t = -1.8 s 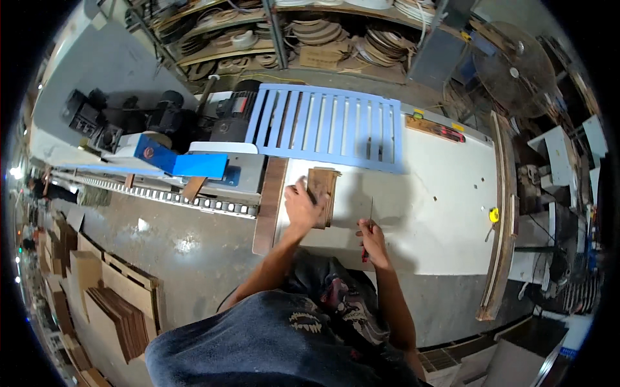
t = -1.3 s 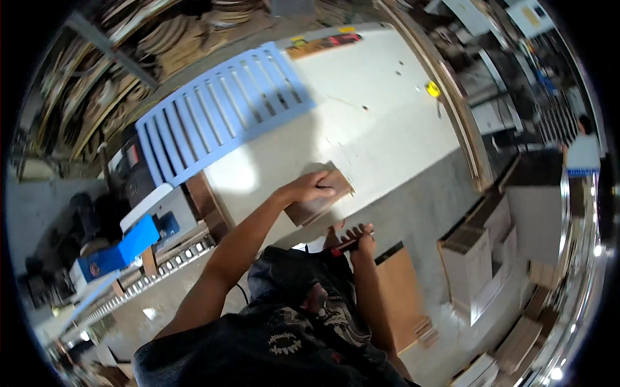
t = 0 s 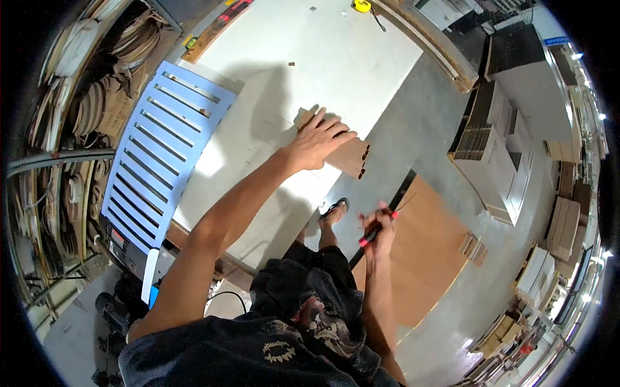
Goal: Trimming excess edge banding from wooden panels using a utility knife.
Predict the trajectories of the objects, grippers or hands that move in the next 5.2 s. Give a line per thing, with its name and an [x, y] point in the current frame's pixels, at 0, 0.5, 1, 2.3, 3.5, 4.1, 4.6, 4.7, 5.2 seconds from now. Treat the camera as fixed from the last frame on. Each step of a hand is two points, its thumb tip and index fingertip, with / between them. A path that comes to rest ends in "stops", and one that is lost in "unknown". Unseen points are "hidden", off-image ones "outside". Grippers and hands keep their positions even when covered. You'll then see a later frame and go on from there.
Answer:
stack of small wooden panels: [333, 144] [334, 143] [335, 144] [336, 145] [353, 136] stops
red and black utility knife: [380, 226] [371, 191] [367, 187] [397, 201] [376, 183] [380, 182] [382, 180] [382, 180] [389, 169]
left hand: [318, 156]/[353, 133] [316, 160]/[304, 111] [320, 161]/[311, 116] [323, 164]/[307, 107] [362, 159]/[377, 124] [365, 162]/[378, 121] [362, 156]/[376, 120] stops
right hand: [378, 214]/[378, 202] [371, 182]/[375, 158] [367, 178]/[365, 164] [399, 192]/[403, 171] [374, 176]/[375, 183] [377, 174]/[375, 190] [378, 173]/[378, 188] [379, 172]/[378, 187] [385, 160]/[384, 177]

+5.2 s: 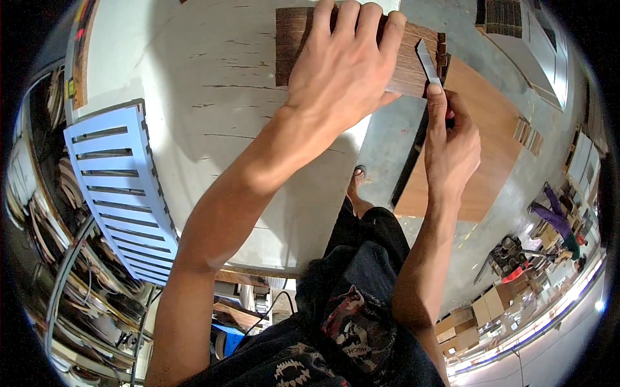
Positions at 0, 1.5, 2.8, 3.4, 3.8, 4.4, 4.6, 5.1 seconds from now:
stack of small wooden panels: [359, 52] [355, 50] [488, 131] [555, 164] [553, 178] [524, 131] [519, 127] [518, 127]
red and black utility knife: [442, 97] [446, 67] [515, 165] [550, 207] [545, 213] [523, 150] [517, 141] [517, 139]
left hand: [387, 77]/[390, 8] [386, 84]/[389, 17] [487, 175]/[495, 105] [562, 182]/[556, 156] [567, 176]/[559, 162] [533, 127]/[527, 119] [527, 124]/[522, 118] [526, 124]/[522, 121]
right hand: [433, 86]/[434, 107] [438, 55]/[440, 74] [497, 192]/[509, 158] [559, 198]/[553, 193] [551, 202]/[545, 210] [526, 146]/[523, 150] [520, 140]/[517, 144] [519, 141]/[517, 143]

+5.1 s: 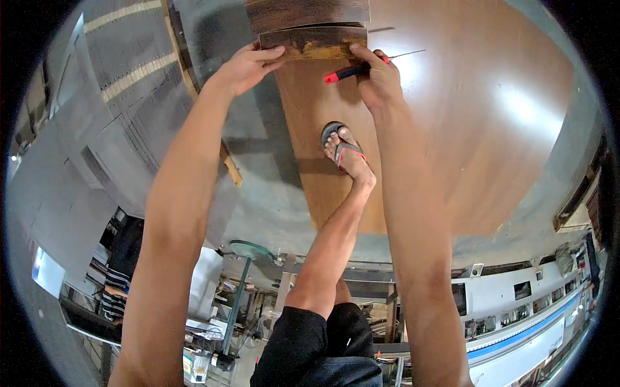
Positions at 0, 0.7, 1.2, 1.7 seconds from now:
stack of small wooden panels: [313, 44] [316, 38] [318, 30] [318, 30]
red and black utility knife: [358, 69] [376, 68] [384, 68] [383, 281]
left hand: [280, 46]/[284, 41] [281, 51]/[278, 44] [269, 48]/[275, 42] [307, 218]/[328, 212]
right hand: [356, 45]/[371, 52] [381, 32]/[369, 37] [396, 33]/[379, 37] [383, 267]/[382, 269]

